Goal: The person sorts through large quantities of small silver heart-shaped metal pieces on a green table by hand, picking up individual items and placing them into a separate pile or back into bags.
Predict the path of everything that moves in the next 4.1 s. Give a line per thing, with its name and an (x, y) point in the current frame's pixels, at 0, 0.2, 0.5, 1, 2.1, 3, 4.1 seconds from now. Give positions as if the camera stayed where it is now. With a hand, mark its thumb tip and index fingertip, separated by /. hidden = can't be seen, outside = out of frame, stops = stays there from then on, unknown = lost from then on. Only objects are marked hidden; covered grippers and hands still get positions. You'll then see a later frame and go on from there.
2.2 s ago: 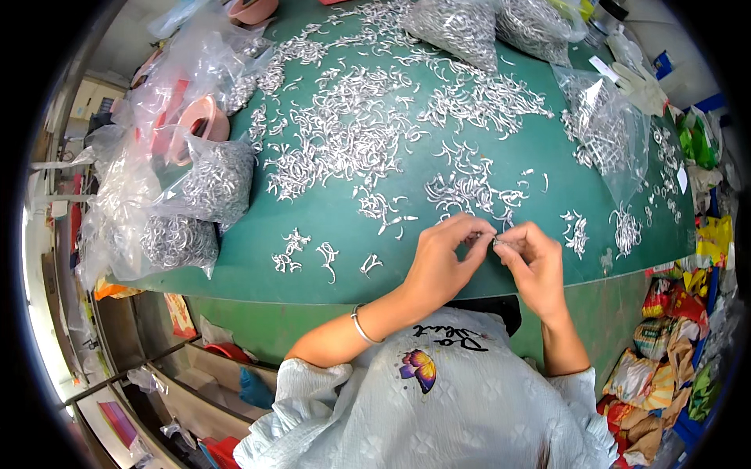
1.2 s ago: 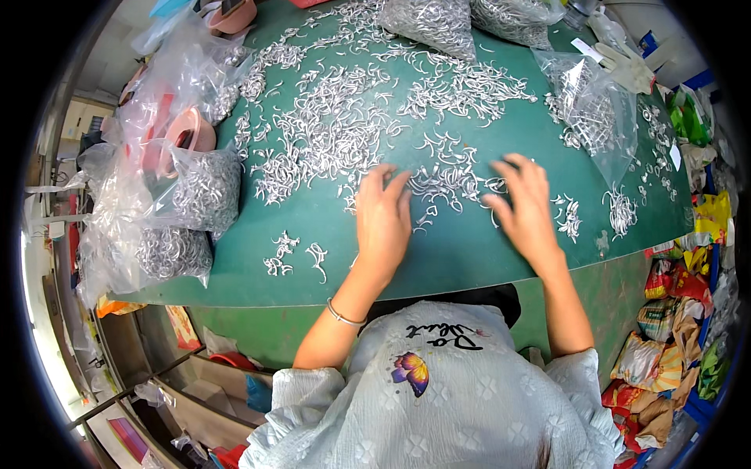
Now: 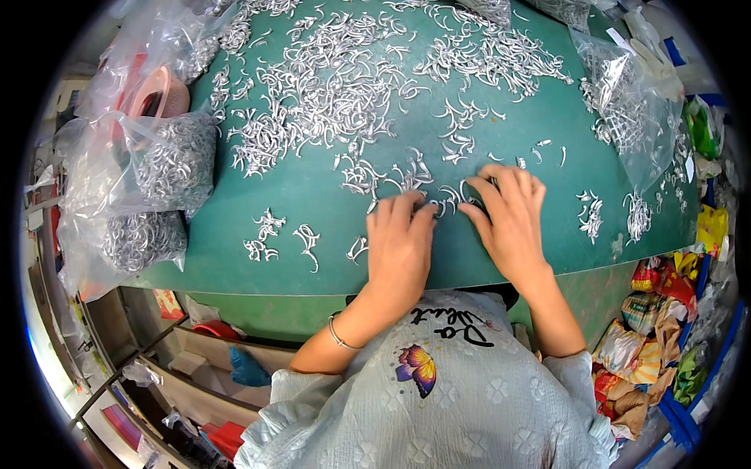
bunch of silver metal pieces: (487, 184) (506, 187) hidden hidden hidden hidden (509, 190)
left hand: (426, 223)/(432, 205) (419, 225)/(425, 207) (432, 243)/(436, 222) (427, 249)/(435, 231) (389, 240)/(392, 218) (392, 181)/(392, 166) (341, 239)/(333, 235)
right hand: (474, 201)/(477, 183) (484, 203)/(487, 194) (473, 197)/(474, 184) (445, 181)/(452, 174) (467, 183)/(466, 171) (480, 185)/(481, 177) (407, 243)/(402, 236)

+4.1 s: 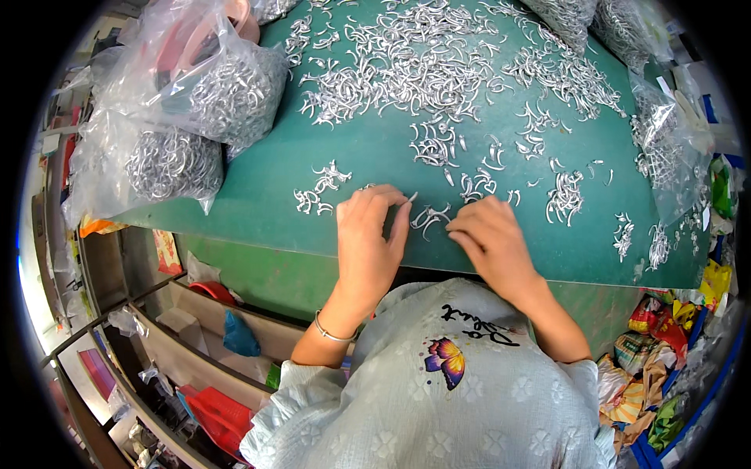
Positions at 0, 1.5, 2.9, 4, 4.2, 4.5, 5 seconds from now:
curved silver metal piece: hidden hidden (512, 227) (526, 237) (487, 226) (515, 230) hidden
curved silver metal piece: hidden hidden (545, 225) (585, 240) (591, 243) stops
small silver metal piece: hidden hidden (549, 230) (583, 233) (502, 227) (537, 227) hidden
left hand: (403, 208)/(401, 201) (578, 248)/(579, 241) (497, 241)/(503, 231) (506, 255)/(519, 249) (475, 248)/(488, 242) (497, 253)/(509, 244) (482, 252)/(495, 233)
right hand: (466, 226)/(464, 218) (615, 223)/(621, 218) (544, 242)/(553, 239) (576, 241)/(583, 241) (505, 240)/(514, 236) (530, 237)/(539, 234) (567, 201)/(573, 203)

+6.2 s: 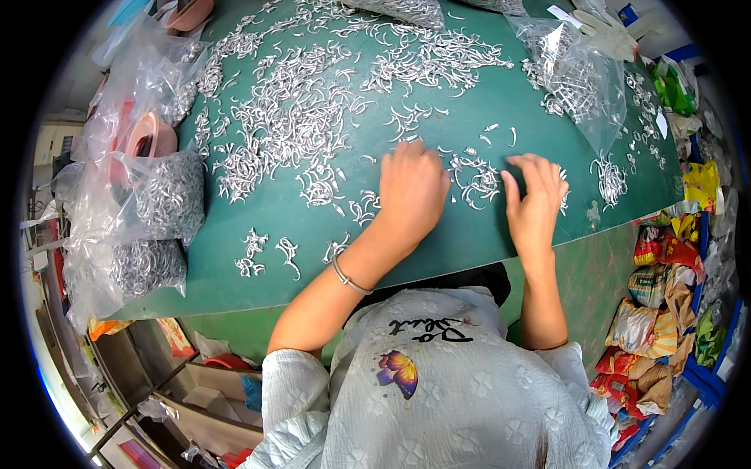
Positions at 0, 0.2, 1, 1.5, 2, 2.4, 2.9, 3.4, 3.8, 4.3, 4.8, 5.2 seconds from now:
silver heart-shaped metal piece: (378, 203) (378, 203) (378, 203) (378, 203) (378, 203) (378, 203) (378, 203) (378, 203) (378, 203) (378, 203) (378, 203) (414, 206)
left hand: (438, 172)/(434, 169) (431, 163)/(425, 161) (371, 249)/(374, 237) (434, 232)/(440, 213) (450, 184)/(450, 180) (516, 207)/(516, 193) (440, 183)/(446, 159) (425, 144)/(430, 119) (387, 210)/(394, 184) (395, 268)/(398, 246) (376, 265)/(373, 252) (381, 236)/(380, 209)
right hand: (503, 175)/(508, 168) (466, 182)/(473, 173) (545, 185)/(548, 179) (500, 202)/(506, 193) (519, 185)/(516, 177) (546, 182)/(547, 169) (505, 133)/(504, 120) (527, 115)/(531, 103) (467, 195)/(469, 186) (448, 197)/(441, 176) (406, 220)/(400, 195) (434, 209)/(428, 189)

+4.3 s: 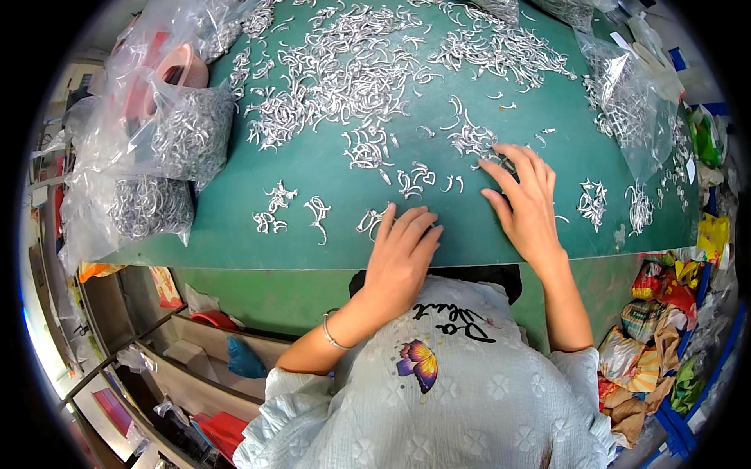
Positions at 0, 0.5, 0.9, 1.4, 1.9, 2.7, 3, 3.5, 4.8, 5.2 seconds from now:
silver heart-shaped metal piece: (429, 178) (429, 178) (468, 189) hidden hidden hidden hidden hidden hidden hidden
left hand: (426, 249)/(435, 228) (407, 243)/(408, 229) (418, 214)/(424, 185) (410, 212)/(412, 191) (395, 204)/(396, 184) (408, 210)/(410, 191) (422, 220)/(423, 201) (423, 230)/(429, 215) (411, 238)/(404, 219) (413, 233)/(414, 225)
right hand: (493, 188)/(493, 166) (449, 202)/(449, 175) (479, 197)/(479, 175) (446, 202)/(436, 187) (461, 201)/(458, 187) (469, 220)/(463, 200) (470, 226)/(465, 203) (476, 227)/(464, 210) (452, 236)/(448, 222) (456, 238)/(460, 210)

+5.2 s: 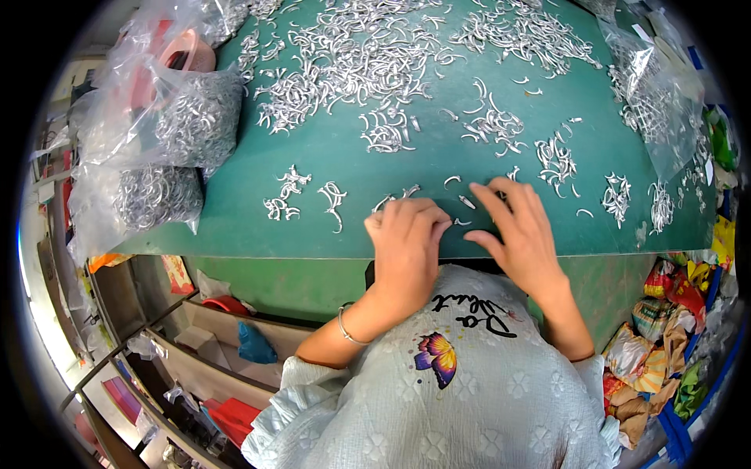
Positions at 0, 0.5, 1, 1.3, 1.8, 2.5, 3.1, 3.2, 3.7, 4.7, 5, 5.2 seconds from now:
left hand: (433, 222)/(436, 214) (294, 189)/(288, 186) (357, 188)/(357, 167) (443, 186)/(450, 173) (286, 193)/(286, 176) (496, 174)/(506, 155) (492, 187)/(509, 167) (513, 205)/(531, 183) (517, 199)/(532, 179) (527, 223)/(549, 206) (527, 214)/(542, 185) (530, 225)/(543, 198)
right hand: (478, 228)/(483, 199) (477, 220)/(480, 203) (522, 211)/(531, 195) (543, 215)/(552, 207) (552, 199)/(565, 192) (538, 204)/(547, 202) (564, 223)/(582, 199) (555, 225)/(578, 195) (580, 205)/(594, 198) (564, 173)/(570, 164) (568, 203)/(574, 199) (566, 207)/(572, 201)

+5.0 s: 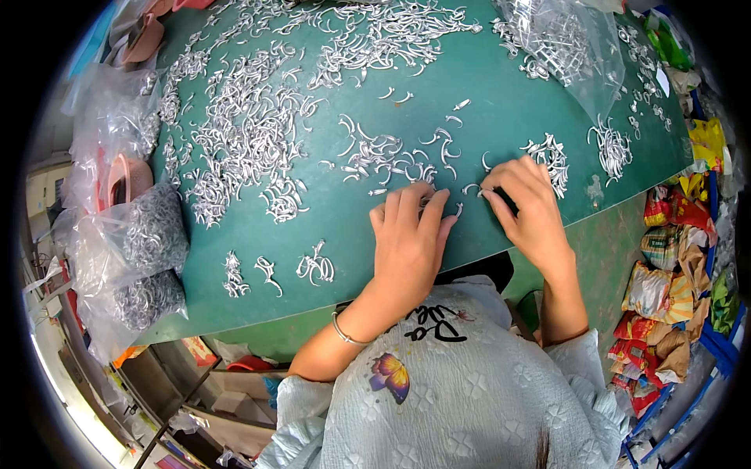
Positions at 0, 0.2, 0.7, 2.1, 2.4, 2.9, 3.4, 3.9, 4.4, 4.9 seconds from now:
left hand: (445, 222)/(445, 189) (453, 231)/(453, 202) (443, 224)/(442, 218) (426, 241)/(428, 205) (410, 247)/(410, 210) (462, 248)/(465, 207) (426, 260)/(431, 243) (461, 260)/(447, 222) (443, 252)/(451, 235) (447, 249)/(438, 219)
right hand: (490, 192)/(493, 187) (487, 198)/(489, 191) (494, 184)/(497, 176) (462, 243)/(459, 199) (466, 239)/(464, 194) (479, 185)/(458, 171) (436, 203)/(434, 191) (444, 196)/(442, 183) (477, 183)/(481, 175) (446, 204)/(448, 197)

